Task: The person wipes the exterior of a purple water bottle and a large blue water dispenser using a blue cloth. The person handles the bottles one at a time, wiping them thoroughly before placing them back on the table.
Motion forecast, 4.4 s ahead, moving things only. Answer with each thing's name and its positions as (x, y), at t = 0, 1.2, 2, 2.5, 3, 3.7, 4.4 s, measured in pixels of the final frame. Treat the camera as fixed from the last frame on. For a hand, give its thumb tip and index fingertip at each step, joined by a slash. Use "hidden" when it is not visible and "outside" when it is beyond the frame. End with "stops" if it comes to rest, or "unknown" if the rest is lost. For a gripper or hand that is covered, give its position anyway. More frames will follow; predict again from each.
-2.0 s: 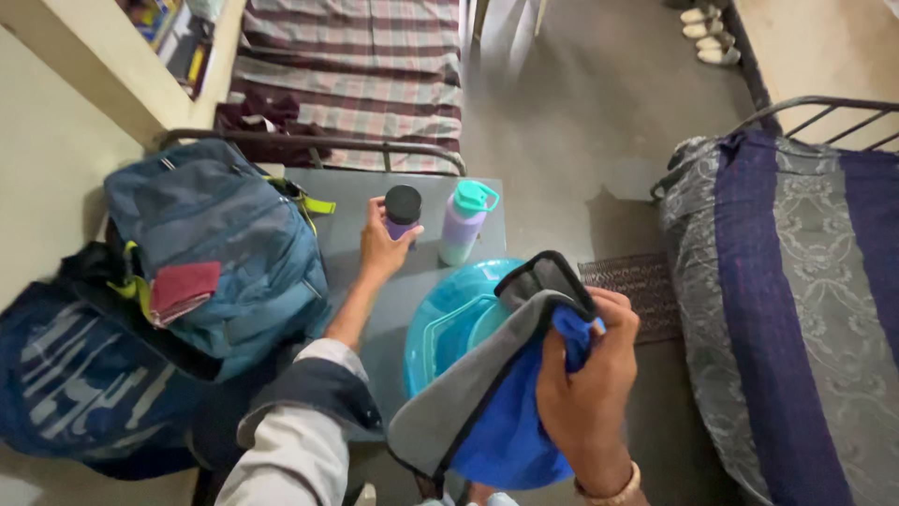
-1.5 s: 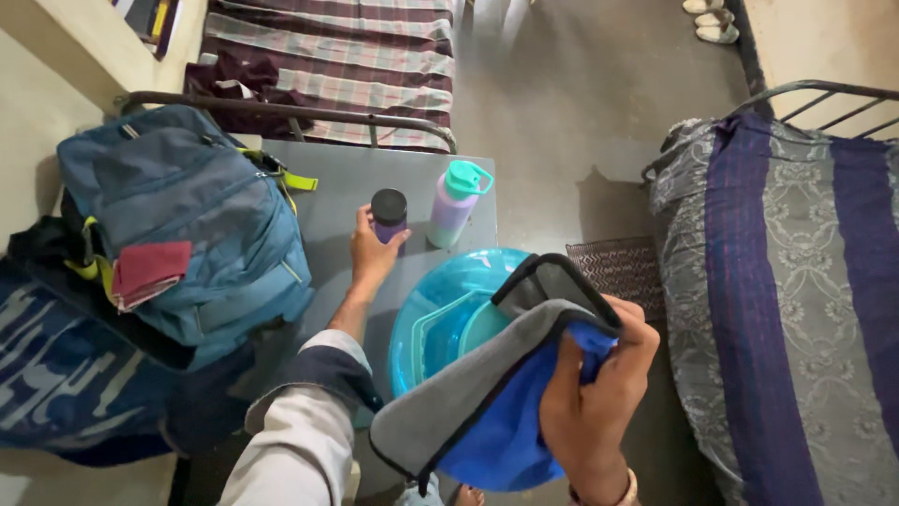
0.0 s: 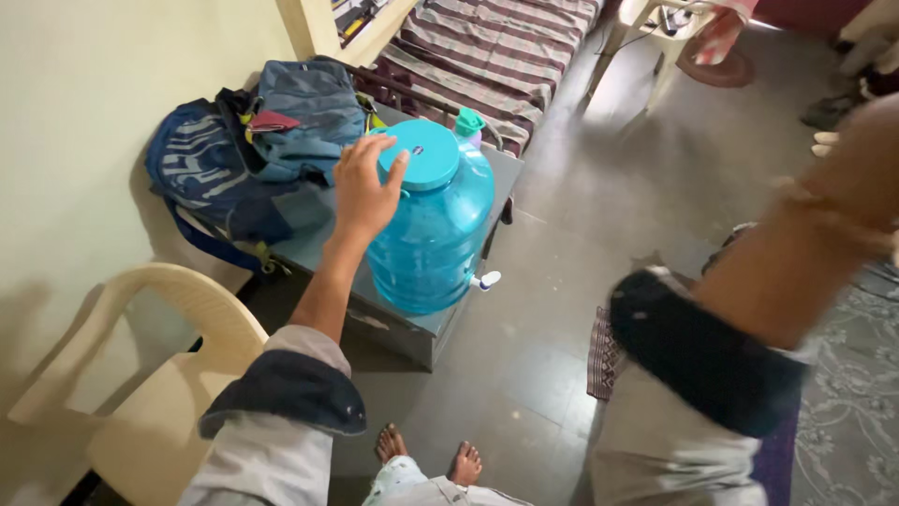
blue and grey cloth: hidden (482, 133) (422, 199) (416, 206) (435, 192) (438, 183) (433, 178)
left hand: (404, 156)/(394, 141) (426, 132)/(438, 123) (390, 126)/(398, 117) (406, 138)/(392, 154) (407, 123)/(404, 110) (359, 119)/(374, 109) (370, 121)/(376, 103)
right hand: (629, 88)/(650, 76) (477, 82)/(494, 36) (408, 157)/(415, 125) (416, 150)/(408, 129) (433, 181)/(427, 151) (434, 194)/(410, 160) (424, 183)/(404, 153)

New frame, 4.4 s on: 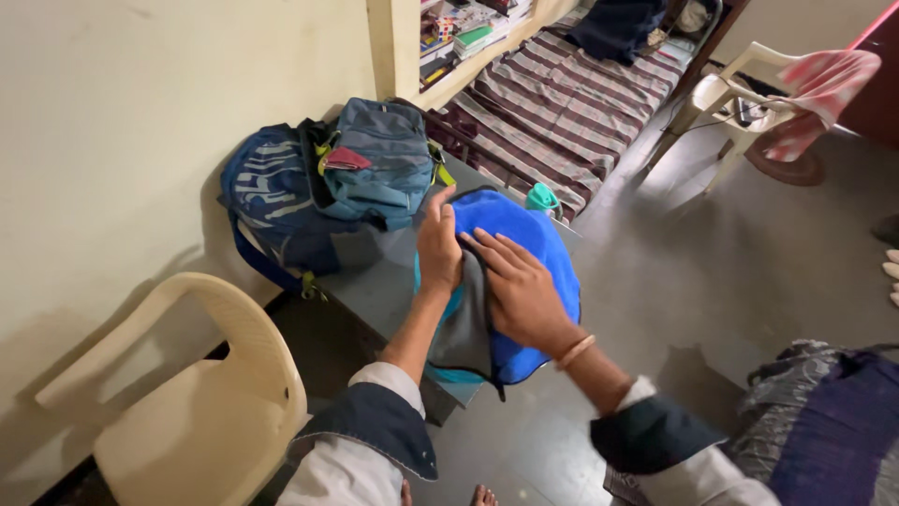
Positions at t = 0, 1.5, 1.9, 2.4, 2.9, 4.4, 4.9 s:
blue and grey cloth: (499, 281) (504, 295) (538, 300) (535, 318) (530, 303) (534, 286) (541, 272)
large blue water dispenser: (478, 302) (472, 286) (471, 289) (466, 284) (467, 287) (463, 290) (477, 284)
left hand: (443, 207)/(451, 188) (490, 228)/(476, 205) (476, 223)/(470, 202) (444, 204)/(441, 214) (473, 213)/(474, 206) (396, 198)/(422, 192) (488, 220)/(470, 182)
right hand: (488, 285)/(473, 250) (517, 272)/(540, 236) (536, 288)/(539, 263) (514, 345)/(524, 311) (535, 229)/(533, 208) (530, 229)/(532, 206) (539, 219)/(531, 208)

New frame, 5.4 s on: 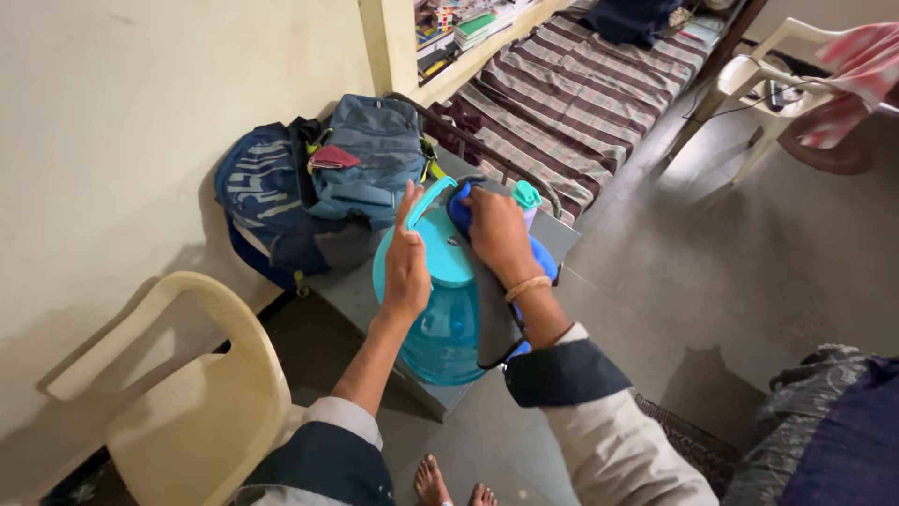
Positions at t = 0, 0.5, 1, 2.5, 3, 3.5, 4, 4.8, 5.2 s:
blue and grey cloth: (494, 281) (471, 259) (493, 257) (488, 243) (472, 257) (472, 254) (466, 266) (472, 285) (419, 230)
large blue water dispenser: (444, 292) (430, 282) (432, 283) (416, 291) (425, 290) (425, 293) (412, 318) (345, 321) (345, 321)
left hand: (414, 235)/(418, 191) (418, 238)/(414, 198) (412, 241)/(418, 189) (347, 225)/(395, 211) (428, 205)/(404, 181) (422, 250)/(410, 243) (420, 220)/(405, 218) (444, 312)/(454, 293) (317, 212)/(319, 226)
right hand: (470, 207)/(469, 206) (423, 210)/(419, 195) (455, 163)/(462, 187) (392, 232)/(406, 232) (413, 291)/(393, 275) (450, 299)/(467, 284) (495, 268)/(508, 268) (492, 264)/(497, 261) (473, 180)/(480, 174)

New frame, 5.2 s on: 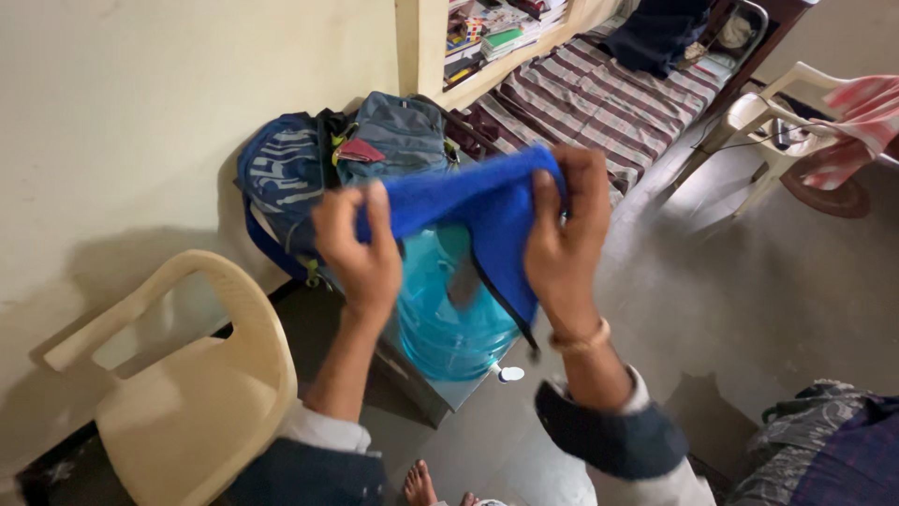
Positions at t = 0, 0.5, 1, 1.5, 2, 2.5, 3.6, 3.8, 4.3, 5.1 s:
blue and grey cloth: (478, 218) (419, 290) (428, 273) (425, 288) (416, 276) (422, 283) (417, 255) (393, 245) (414, 251) (374, 255)
large blue water dispenser: (452, 295) (452, 295) (458, 284) (468, 290) (448, 271) (425, 272) (430, 267) (434, 268) (422, 268) (437, 274)
left hand: (377, 190)/(374, 205) (410, 242)/(411, 231) (449, 193)/(458, 182) (443, 304)/(437, 261) (450, 203)/(466, 193) (436, 214)/(442, 194) (425, 245)/(436, 209) (424, 256)/(432, 210) (469, 190)/(483, 197) (406, 205)/(417, 186)
right hand: (540, 173)/(547, 168) (413, 300)/(407, 281) (506, 239)/(516, 208) (509, 237)/(531, 200) (507, 240)/(527, 207) (507, 243)/(532, 209) (500, 244)/(520, 211) (501, 246)/(524, 215) stops

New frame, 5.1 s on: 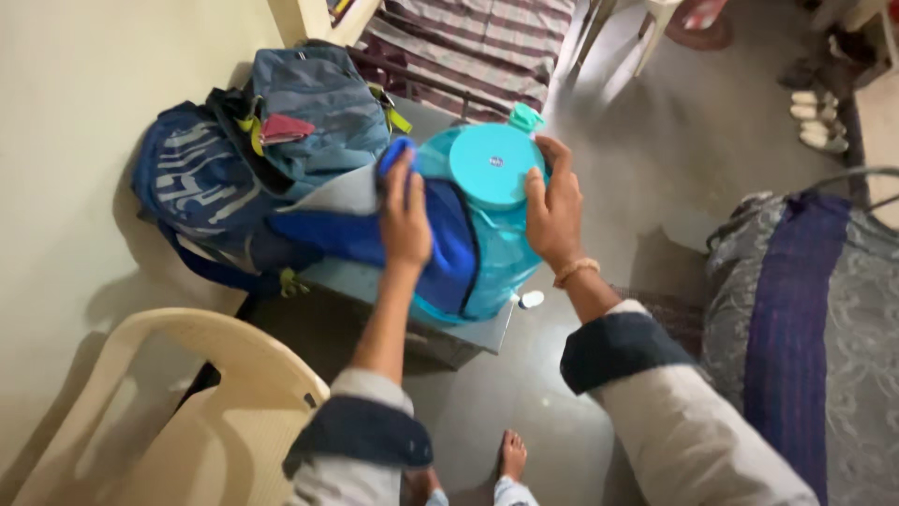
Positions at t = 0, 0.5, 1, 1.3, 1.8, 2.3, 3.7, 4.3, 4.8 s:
blue and grey cloth: (393, 232) (425, 252) (517, 307) (520, 269) (533, 199) (514, 241) (512, 180) (445, 87) (349, 141)
large blue water dispenser: (480, 225) (475, 219) (472, 231) (484, 224) (489, 203) (490, 188) (511, 175) (514, 206) (492, 213)
left hand: (410, 166)/(406, 140) (478, 263)/(478, 238) (566, 220)/(544, 213) (527, 138)/(491, 107) (529, 132)/(474, 109) (512, 136)/(473, 121) (489, 96)/(467, 91) (449, 101)/(413, 96) (364, 98)/(334, 74)
right hand: (533, 170)/(540, 136) (527, 165)/(538, 141) (509, 283)/(539, 245) (542, 242)/(565, 217) (537, 151)/(520, 136) (511, 196)/(491, 197) (499, 160)/(476, 165) (452, 49)/(436, 16) (467, 119)/(484, 70)

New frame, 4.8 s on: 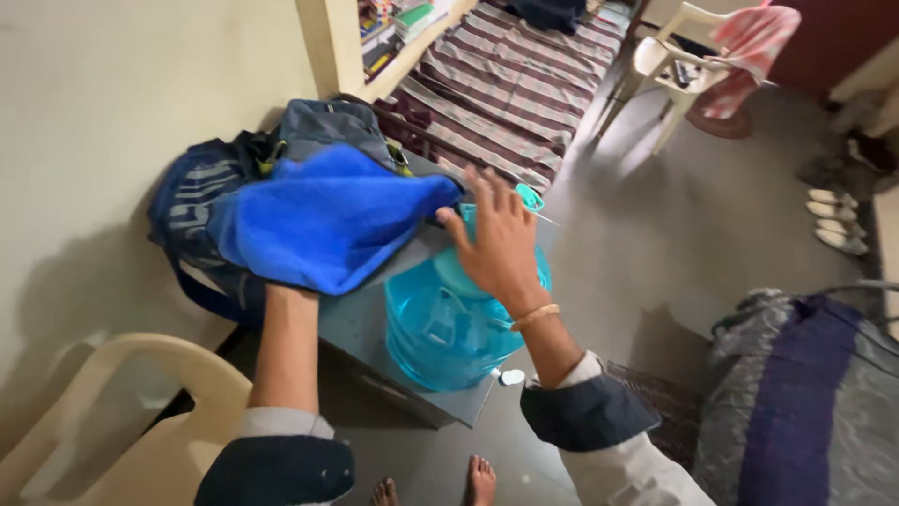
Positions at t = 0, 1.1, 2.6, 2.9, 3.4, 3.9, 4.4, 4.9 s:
blue and grey cloth: (330, 218) (385, 289) (477, 405) (521, 402) (511, 318) (521, 303) (506, 334) (502, 271)
large blue water dispenser: (461, 302) (429, 300) (466, 295) (466, 295) (450, 267) (472, 276) (478, 284) (478, 283)
left hand: (349, 183)/(328, 157) (423, 308)/(410, 277) (477, 387)/(482, 370) (555, 371)/(550, 329) (519, 242)/(518, 217) (522, 269)/(532, 240) (526, 277)/(539, 246) (521, 276)/(534, 246)
right hand: (443, 214)/(466, 172) (417, 244)/(437, 223) (533, 323)/(531, 310) (532, 392)/(494, 387) (504, 316)/(521, 280) (491, 293)/(499, 276) (482, 322)/(498, 304) (509, 257)/(492, 246)

